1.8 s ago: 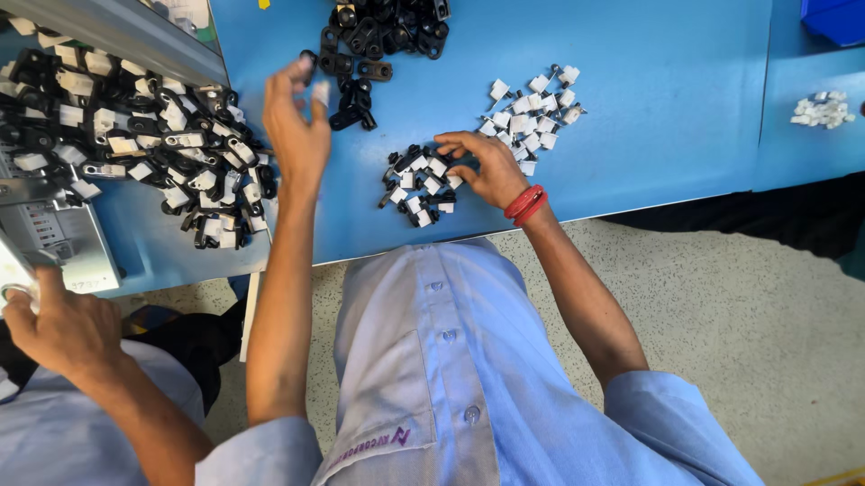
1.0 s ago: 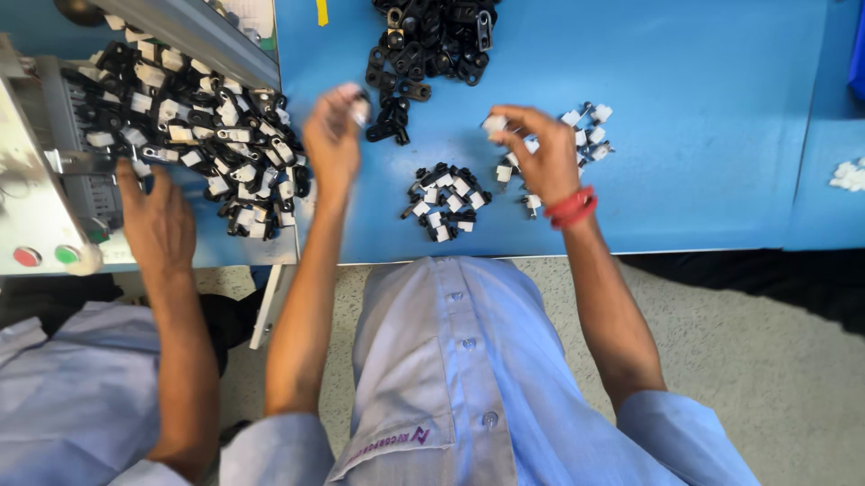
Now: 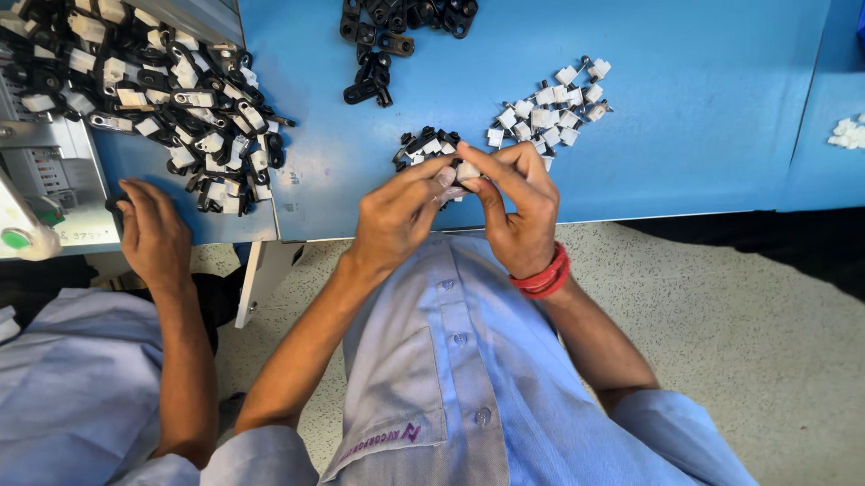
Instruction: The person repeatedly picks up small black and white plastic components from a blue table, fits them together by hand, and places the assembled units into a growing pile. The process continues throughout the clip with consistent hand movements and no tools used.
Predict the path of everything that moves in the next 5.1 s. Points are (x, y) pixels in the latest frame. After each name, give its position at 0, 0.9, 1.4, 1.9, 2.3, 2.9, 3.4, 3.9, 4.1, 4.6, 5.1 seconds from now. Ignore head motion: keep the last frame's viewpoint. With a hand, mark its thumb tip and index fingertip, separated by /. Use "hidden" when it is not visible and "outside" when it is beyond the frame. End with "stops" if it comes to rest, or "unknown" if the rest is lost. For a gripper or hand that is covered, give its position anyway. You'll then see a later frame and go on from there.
black oval plastic link: (453, 173) (479, 189) (463, 180) (466, 194) (474, 189) (513, 149) (467, 151) (474, 158) (474, 158) (474, 158) hidden
white plastic block with pin: (468, 171) (511, 189) (475, 197) (454, 223) (461, 209) (515, 149) (459, 157) stops
black oval plastic link: hidden hidden hidden hidden hidden hidden hidden hidden hidden (365, 87) (430, 170)
white plastic block with pin: (495, 136) (495, 136) (495, 136) (495, 136) (495, 136) (495, 136) (495, 136) (495, 136) (496, 122) (497, 131) (442, 144)
left hand: (440, 191)/(442, 176) (459, 186)/(465, 179) (454, 176)/(459, 171) (454, 198)/(461, 189) (458, 209)/(472, 178) (406, 191)/(409, 164) (395, 186)/(393, 164) (367, 155)/(366, 132) (354, 129)/(345, 89) (374, 103)/(372, 82) (410, 174)/(414, 146)
right hand: (470, 178)/(466, 144) (471, 203)/(501, 172) (466, 217)/(483, 187) (460, 239)/(481, 201) (463, 238)/(488, 195) (519, 171)/(528, 144) (459, 177)/(482, 140) (517, 139)/(520, 124) (491, 140)/(504, 122) (506, 149)/(519, 128) (465, 178)/(465, 148)

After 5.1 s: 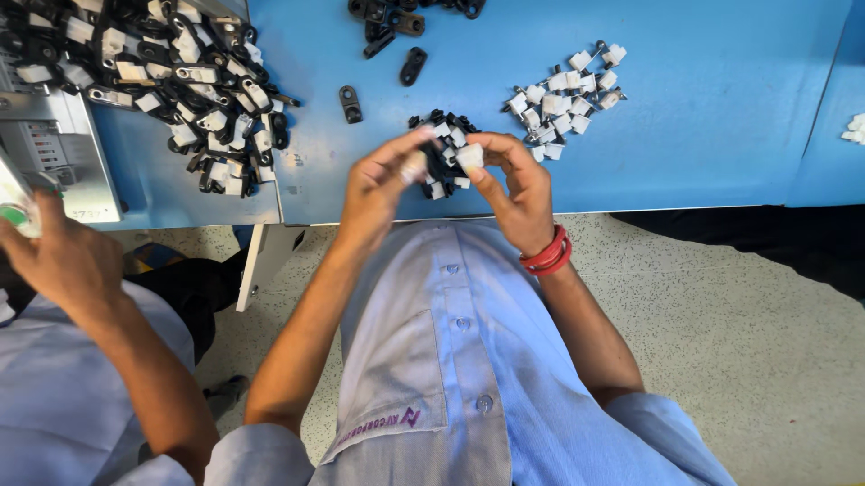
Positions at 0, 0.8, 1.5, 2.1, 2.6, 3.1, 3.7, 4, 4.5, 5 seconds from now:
black oval plastic link: (435, 159) (467, 195) (488, 186) (478, 179) (470, 201) (487, 186) (457, 191) (438, 215) hidden hidden
white plastic block with pin: (469, 157) (460, 188) (497, 200) (498, 199) (477, 229) (492, 215) (474, 194) (448, 207) (437, 160) hidden
left hand: (415, 163)/(420, 134) (448, 205)/(441, 184) (451, 206)/(464, 192) (453, 187)/(460, 178) (427, 202)/(452, 186) (450, 202)/(465, 177) (445, 205)/(454, 174) (427, 226)/(429, 201) (442, 187)/(435, 167) (429, 169)/(424, 165)
right hand: (472, 169)/(473, 139) (484, 188)/(470, 162) (478, 208)/(520, 186) (468, 209)/(506, 188) (459, 245)/(482, 209) (464, 238)/(498, 198) (470, 208)/(466, 177) (468, 229)/(475, 176) (535, 158)/(548, 134) (529, 147)/(546, 125)

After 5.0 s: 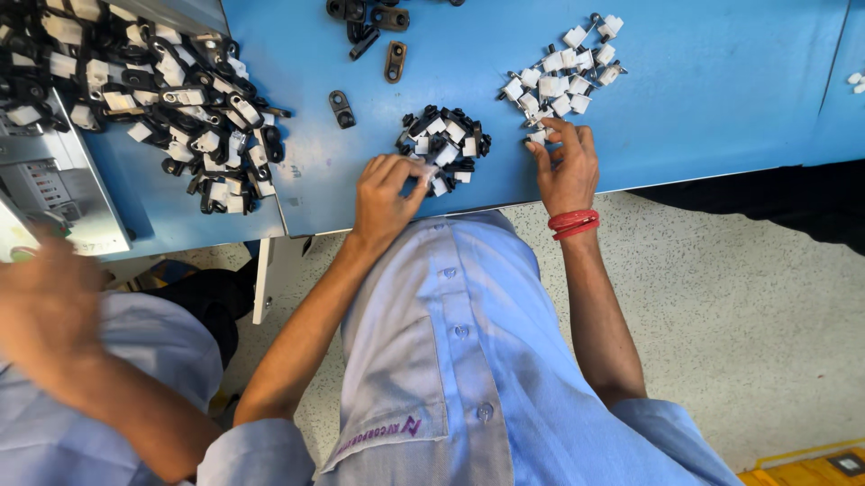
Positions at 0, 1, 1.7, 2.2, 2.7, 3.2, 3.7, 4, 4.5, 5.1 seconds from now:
black oval plastic link: (342, 109) (353, 124) (465, 200) (457, 254) (473, 205) (501, 196) (473, 207) (455, 223) (466, 212) (478, 201)
white plastic block with pin: (537, 136) (515, 171) (486, 200) (480, 253) (485, 228) (517, 209) (501, 223) (466, 249) (473, 242) (483, 232)
left hand: (428, 175)/(422, 173) (359, 133)/(334, 102) (450, 213)/(443, 192) (446, 226)/(451, 231) (457, 218)/(460, 181) (463, 210)/(476, 193) (454, 218)/(458, 200) (440, 195)/(449, 198) (445, 198)/(455, 185) (448, 213)/(460, 180)
right hand: (529, 144)/(545, 120) (508, 176)/(521, 154) (469, 210)/(479, 177) (481, 239)/(476, 227) (476, 234)/(492, 196) (488, 213)/(542, 184) (475, 217)/(506, 195) (462, 258)/(472, 216) (461, 253)/(480, 210) (469, 243)/(495, 197)

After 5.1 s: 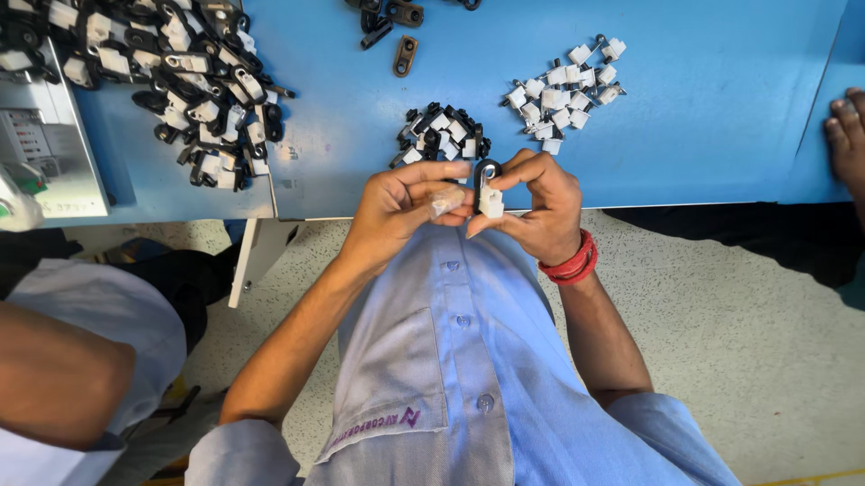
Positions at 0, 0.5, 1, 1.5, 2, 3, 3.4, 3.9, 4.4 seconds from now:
black oval plastic link: (487, 177) (445, 216) (439, 216) (459, 156) hidden hidden hidden hidden hidden
white plastic block with pin: (492, 203) (460, 223) (431, 206) (458, 144) hidden hidden hidden hidden hidden
black oval plastic link: (404, 55) (404, 55) (404, 55) (404, 55) (404, 55) (454, 129) (444, 148) (455, 200) (464, 213)
white plastic block with pin: hidden hidden hidden hidden hidden (491, 129) (461, 156) (474, 182) (465, 198)
left hand: (451, 198)/(464, 167) (441, 219)/(452, 204) (432, 206)/(450, 207) (390, 150)/(406, 153) (363, 92)/(368, 69) (443, 158)/(447, 104) (454, 175)/(449, 125) (438, 194)/(448, 164) (441, 205)/(435, 192)
right hand: (470, 228)/(499, 183) (462, 247)/(456, 206) (444, 225)/(440, 194) (468, 164)/(471, 151) (446, 156)/(468, 150) (485, 139)/(497, 110) (470, 165)/(470, 139) (479, 177)/(471, 156) (465, 195)/(458, 179)

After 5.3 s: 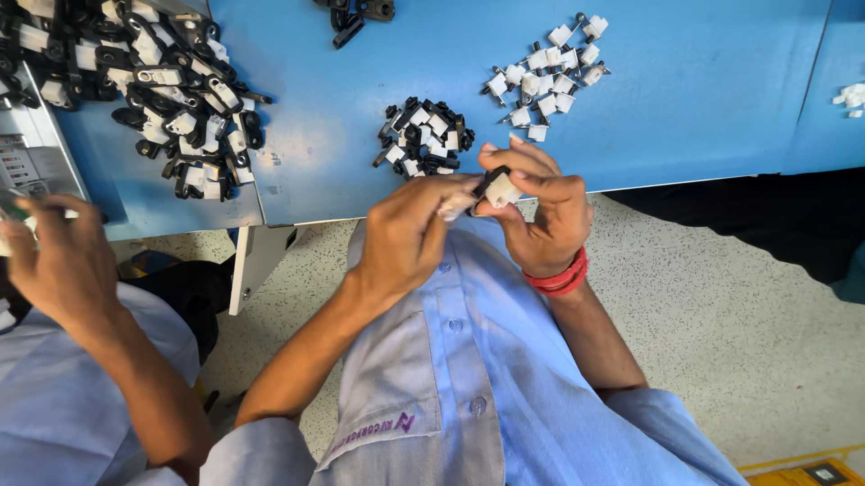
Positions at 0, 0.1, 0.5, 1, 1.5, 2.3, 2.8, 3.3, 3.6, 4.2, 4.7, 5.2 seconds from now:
black oval plastic link: (488, 184) (484, 185) (482, 190) (460, 209) (464, 194) (451, 198) (455, 219) (430, 205) (424, 186) (435, 175) (435, 175) hidden
white plastic block with pin: (501, 192) (503, 193) (509, 200) (466, 235) (470, 221) (458, 215) (462, 203) (437, 194) (433, 177) (442, 167) (442, 167) hidden
black oval plastic link: hidden hidden hidden hidden hidden hidden hidden hidden hidden (373, 35) (380, 85) (477, 150)
white plastic block with pin: (537, 132) (537, 132) (537, 132) (537, 132) (537, 132) (537, 132) (537, 132) (537, 132) (537, 132) (555, 131) (534, 149) (513, 142)
left hand: (450, 199)/(459, 189) (464, 207)/(466, 195) (447, 201)/(459, 193) (432, 211)/(449, 193) (443, 215)/(455, 187) (439, 177)/(442, 175) (449, 239)/(450, 206) (419, 214)/(420, 199) (416, 195)/(420, 176) (373, 137)/(382, 112) (385, 101)/(349, 57) (478, 179)/(469, 131)
right hand: (472, 206)/(518, 176) (473, 209)/(519, 173) (479, 202)/(515, 179) (459, 251)/(474, 219) (459, 246)/(480, 200) (445, 224)/(460, 191) (472, 214)/(454, 177) (471, 195)/(473, 160) (535, 146)/(543, 126) (536, 141)/(549, 121) (515, 156)/(538, 132) (489, 152)/(509, 119)

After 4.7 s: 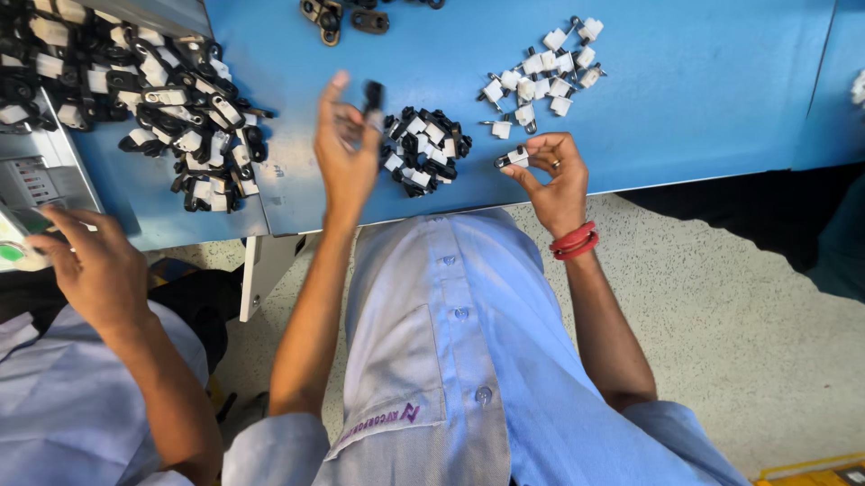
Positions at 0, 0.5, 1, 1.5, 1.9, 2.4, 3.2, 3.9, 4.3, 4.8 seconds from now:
black oval plastic link: (373, 99) (461, 159) (439, 218) (435, 235) (427, 239) (437, 185) (458, 200) (472, 204) (457, 203) (465, 194)
white plastic block with pin: (516, 158) (472, 154) (447, 228) (426, 228) (420, 246) (416, 201) (431, 233) (435, 236) stops
left hand: (379, 114)/(342, 72) (464, 188)/(453, 142) (437, 193)/(461, 214) (425, 206)/(435, 206) (428, 210)/(452, 216) (438, 203)/(424, 199) (445, 217)/(450, 203) (440, 202)/(451, 200) (452, 199)/(451, 198) (449, 203)/(455, 187)
right hand: (507, 164)/(529, 141) (476, 162)/(493, 129) (472, 219)/(471, 209) (471, 210)/(445, 197) (457, 229)/(449, 227) (455, 196)/(461, 166) (447, 236)/(475, 206) (459, 221)/(502, 200) (451, 253)/(472, 207) (451, 251)/(483, 206)

